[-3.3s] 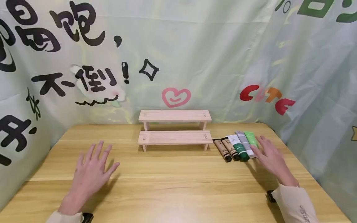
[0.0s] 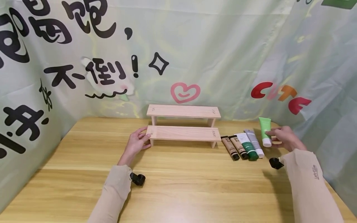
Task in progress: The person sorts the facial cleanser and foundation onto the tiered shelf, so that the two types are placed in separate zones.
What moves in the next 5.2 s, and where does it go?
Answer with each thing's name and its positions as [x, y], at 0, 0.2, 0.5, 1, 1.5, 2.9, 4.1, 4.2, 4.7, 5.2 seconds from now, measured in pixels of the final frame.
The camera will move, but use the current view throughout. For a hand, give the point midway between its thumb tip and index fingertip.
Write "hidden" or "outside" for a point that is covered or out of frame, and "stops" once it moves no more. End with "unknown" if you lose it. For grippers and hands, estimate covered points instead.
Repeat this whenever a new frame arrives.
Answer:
light green cleanser tube: hidden hidden [256, 118] [245, 114] [231, 108] [200, 99] [173, 92] [170, 93] [164, 94] [163, 94]

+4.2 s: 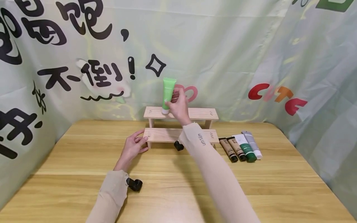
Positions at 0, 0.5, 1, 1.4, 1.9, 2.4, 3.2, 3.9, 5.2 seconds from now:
light green cleanser tube: [168, 95] [161, 95] stops
right hand: [172, 97] [165, 98] [164, 99] [165, 100] [178, 99] [196, 97] [224, 101] [243, 112] [258, 134]

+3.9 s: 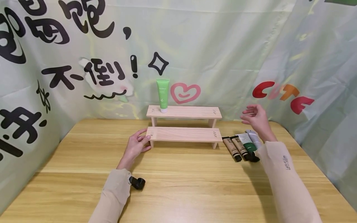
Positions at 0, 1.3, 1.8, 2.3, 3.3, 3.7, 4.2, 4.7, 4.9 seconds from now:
gray-lilac cleanser tube: [255, 139] [255, 139] [256, 143] [256, 139] [247, 121] [242, 117] [236, 112] [228, 106] [225, 103]
right hand: [247, 111] [263, 133] [263, 140] [264, 138] [253, 119] [248, 116] [242, 110] [234, 105] [231, 103]

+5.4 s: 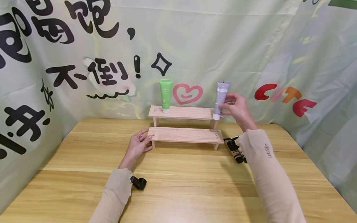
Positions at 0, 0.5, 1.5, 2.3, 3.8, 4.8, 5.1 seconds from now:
gray-lilac cleanser tube: [220, 100] [209, 98] [190, 97] stops
right hand: [225, 101] [214, 100] [196, 97] [225, 103] [256, 130] [255, 143] [255, 144]

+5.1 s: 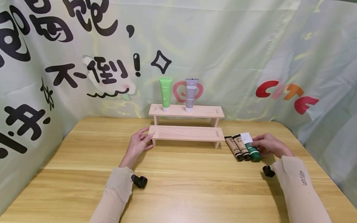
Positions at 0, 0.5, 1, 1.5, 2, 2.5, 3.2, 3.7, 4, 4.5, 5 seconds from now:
white and dark green cleanser tube: [250, 147] [250, 142] [250, 135] [247, 131] [243, 121] [239, 113] [230, 99] [218, 98] [215, 97] stops
right hand: [256, 142] [257, 137] [257, 130] [254, 126] [250, 116] [246, 109] [238, 96] [226, 95] [222, 96] [231, 102] [242, 117]

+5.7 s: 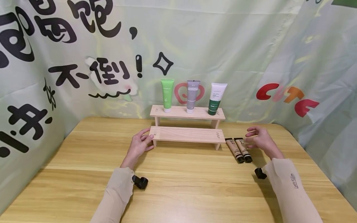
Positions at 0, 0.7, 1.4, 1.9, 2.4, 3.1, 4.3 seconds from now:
beige foundation tube with black cap: [243, 150] [242, 149] [244, 141] [239, 134] [228, 125] [210, 121] [177, 122]
right hand: [249, 135] [247, 145] [248, 137] [244, 128] [233, 120] [215, 117] [182, 120]

